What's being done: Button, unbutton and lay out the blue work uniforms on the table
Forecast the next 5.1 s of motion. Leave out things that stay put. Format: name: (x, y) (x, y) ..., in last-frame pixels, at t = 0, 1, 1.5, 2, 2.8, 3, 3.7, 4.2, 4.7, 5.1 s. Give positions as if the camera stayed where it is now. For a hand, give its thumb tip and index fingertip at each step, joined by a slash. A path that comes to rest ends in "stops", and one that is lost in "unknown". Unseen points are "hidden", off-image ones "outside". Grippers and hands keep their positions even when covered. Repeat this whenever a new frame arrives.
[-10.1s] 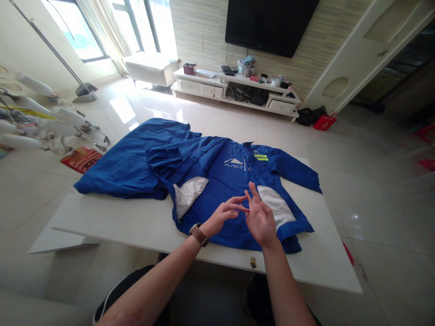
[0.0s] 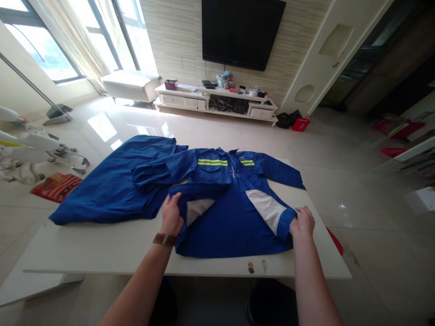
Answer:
left hand: (175, 193)/(176, 191) (229, 233)/(226, 236) (213, 240)/(211, 225) (215, 239)/(211, 227) (215, 234)/(213, 229) unknown

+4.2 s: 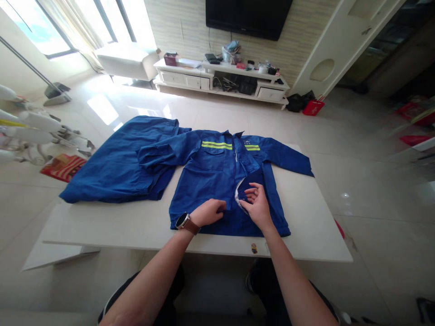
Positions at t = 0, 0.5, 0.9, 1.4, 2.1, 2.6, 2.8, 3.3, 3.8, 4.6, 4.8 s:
blue work jacket with yellow reflective stripes: (232, 180) (231, 179) (231, 179) (231, 180) (231, 180) (232, 180) (232, 180) (232, 180) (232, 180) (230, 192) (230, 197)
left hand: (221, 214)/(224, 215) (224, 203)/(224, 203) (223, 204)/(224, 203) (224, 204)/(226, 204) (224, 208)/(227, 206) (222, 207)/(226, 207) (220, 209)/(226, 208) (221, 210)/(225, 211) (222, 207)/(225, 209) (216, 208)/(220, 199) (216, 217)/(220, 203)
right hand: (240, 200)/(247, 186) (230, 203)/(226, 201) (229, 201)/(227, 202) (228, 204)/(227, 203) (228, 206)/(227, 206) (226, 208)/(225, 209) (226, 207)/(226, 210) (225, 210)/(226, 213) (225, 210)/(226, 214) (219, 259)/(222, 257) (219, 227)/(219, 223)

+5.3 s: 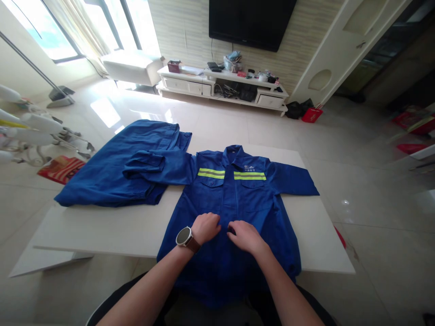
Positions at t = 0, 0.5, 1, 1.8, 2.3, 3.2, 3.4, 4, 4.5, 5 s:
blue work jacket with yellow reflective stripes: (229, 213) (230, 222) (231, 231) (233, 232) (236, 233) (232, 235) stops
left hand: (220, 225)/(218, 224) (220, 221)/(220, 218) (222, 223)/(223, 217) (219, 221)/(230, 209) (222, 223)/(230, 210) (223, 224)/(228, 216) (224, 223)/(231, 210) stops
right hand: (229, 233)/(228, 229) (231, 229)/(230, 227) (228, 228)/(224, 216) (238, 210)/(237, 210) (270, 203)/(267, 195) (232, 215)/(228, 205) (238, 214)/(237, 204) (235, 218)/(231, 205) (234, 219)/(231, 205) (234, 213)/(231, 203)

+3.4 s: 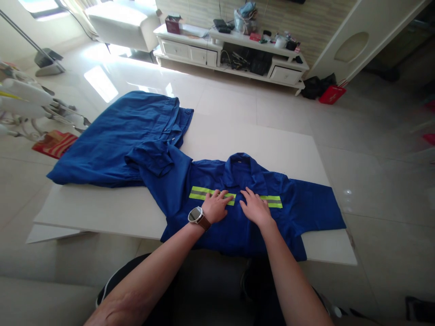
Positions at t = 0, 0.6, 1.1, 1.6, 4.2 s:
blue work jacket with yellow reflective stripes: (235, 223) (235, 223) (234, 223) (234, 221) (235, 196)
right hand: (242, 201)/(240, 191) (238, 205)/(234, 191) (236, 206)/(234, 191) (237, 200)/(235, 189) (372, 149)/(374, 148)

